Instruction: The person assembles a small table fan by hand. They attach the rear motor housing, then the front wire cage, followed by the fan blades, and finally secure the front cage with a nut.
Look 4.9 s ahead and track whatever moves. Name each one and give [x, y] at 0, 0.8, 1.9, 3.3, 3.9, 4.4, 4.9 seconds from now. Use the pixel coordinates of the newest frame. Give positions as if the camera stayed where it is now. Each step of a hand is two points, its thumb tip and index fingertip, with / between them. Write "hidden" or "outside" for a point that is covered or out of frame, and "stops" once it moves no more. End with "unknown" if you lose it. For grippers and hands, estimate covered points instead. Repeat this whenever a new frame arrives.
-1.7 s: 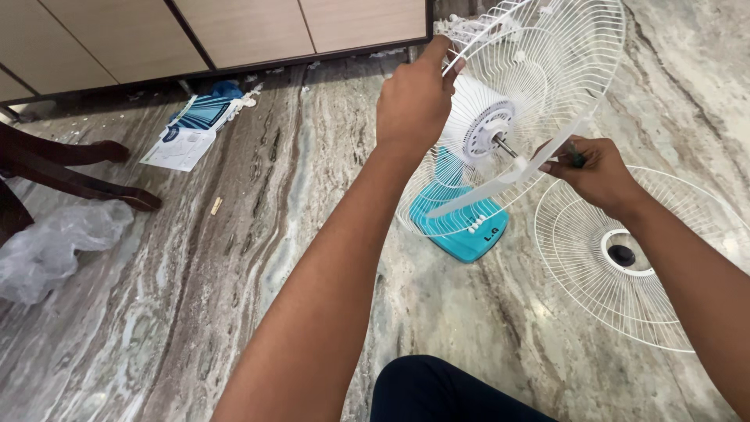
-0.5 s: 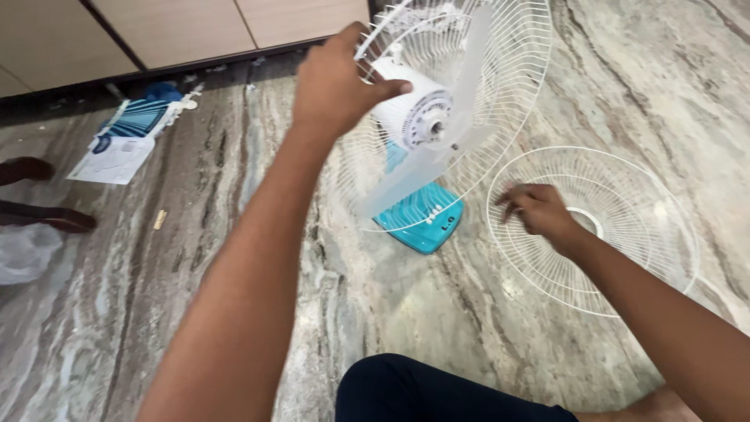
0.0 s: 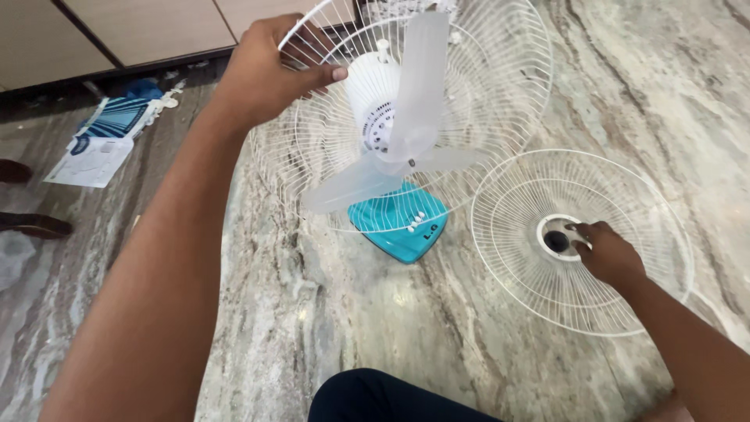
teal table fan with rear wire cage: [387, 147] [396, 138] [381, 150] [378, 163] [379, 164] [380, 163] [381, 171]
translucent three-blade propeller: [408, 155] [408, 155] [408, 155] [408, 155] [408, 155] [408, 155] [396, 128]
black blade nut: [555, 241] [525, 193] [432, 140] [432, 135] [434, 137] [436, 136] [423, 127]
small green screwdriver: hidden [552, 205] [472, 143] [472, 140] [462, 140] [471, 134] [457, 131]
left hand: [345, 75]/[325, 55] [417, 139]/[348, 45] [406, 63]/[339, 22] [385, 49]/[344, 41] [393, 51]/[351, 48] [381, 52]/[342, 51] [232, 139]/[238, 128]
right hand: [580, 247]/[575, 233] [522, 206]/[531, 187] [447, 150]/[439, 144] [439, 148]/[437, 136] [437, 131]/[436, 148] [447, 123]/[439, 148] [422, 133]/[427, 116]

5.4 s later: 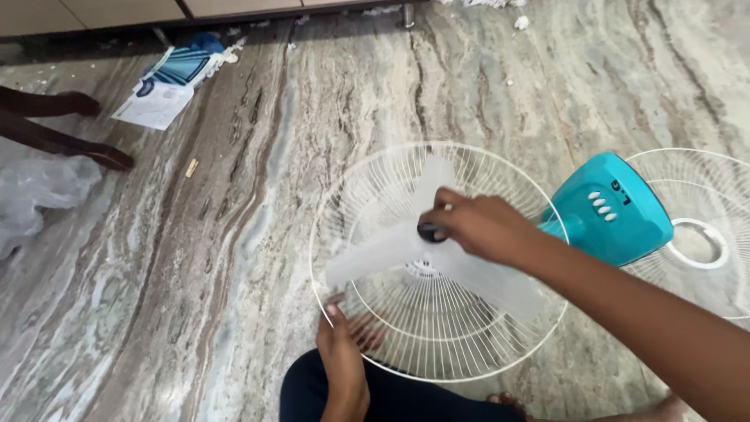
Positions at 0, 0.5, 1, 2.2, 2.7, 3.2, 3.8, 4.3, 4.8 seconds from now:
teal table fan with rear wire cage: [475, 249] [468, 248] [461, 267] stops
translucent three-blade propeller: [429, 240] [425, 254] [427, 254] [428, 258] stops
black blade nut: [430, 230] [427, 243] stops
small green screwdriver: [479, 189] [442, 241] [469, 245] hidden hidden [432, 239] [432, 235] [430, 248] [435, 241]
left hand: [331, 302]/[344, 294] [386, 285]/[354, 249] [414, 241]/[410, 218] [440, 272]/[420, 230] stops
right hand: [447, 229]/[426, 222] [446, 253]/[418, 232] [452, 252]/[439, 225] [437, 259]/[445, 235] [442, 260]/[454, 235] [443, 254]/[442, 244] [450, 246]/[430, 235] [456, 245]/[431, 240] [450, 253]/[431, 250]

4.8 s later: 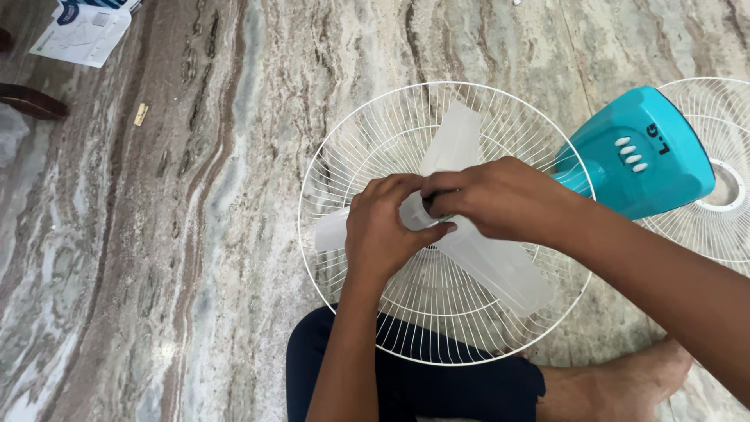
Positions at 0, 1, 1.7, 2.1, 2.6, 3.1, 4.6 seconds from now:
small green screwdriver: [442, 195] [453, 178] [452, 173] [448, 181] [450, 189] [447, 183] [436, 207]
right hand: [461, 210]/[439, 207] [449, 208]/[449, 186] [448, 205]/[451, 180] [449, 208]/[457, 187] [450, 211]/[442, 189] [448, 210]/[452, 187] [451, 216]/[435, 204]

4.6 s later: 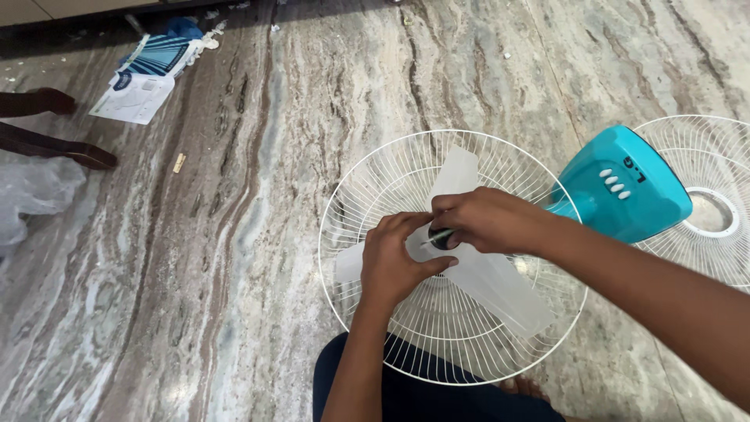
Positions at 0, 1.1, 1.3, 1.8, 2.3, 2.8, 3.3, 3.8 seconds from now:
translucent three-blade propeller: [442, 246] [451, 240] stops
white front wire cage: [703, 211] [703, 211] [703, 211] outside [495, 80] [446, 186] [455, 210] [448, 227]
small green screwdriver: [439, 237] [640, 289] [667, 296] [695, 231] outside [601, 155] [600, 182] [593, 198]
left hand: [453, 265]/[432, 220] [450, 225]/[427, 200] [460, 182]/[446, 169] [457, 140]/[457, 123] [327, 113]/[336, 110] [351, 223]/[308, 216] [350, 247]/[321, 236] [345, 266]/[317, 255]
right hand: [453, 244]/[439, 234] [700, 247]/[713, 248] [658, 309]/[672, 287] [592, 217]/[583, 210] [733, 55]/[679, 81] [565, 154]/[577, 144] [568, 178]/[572, 179] [560, 200]/[564, 194]

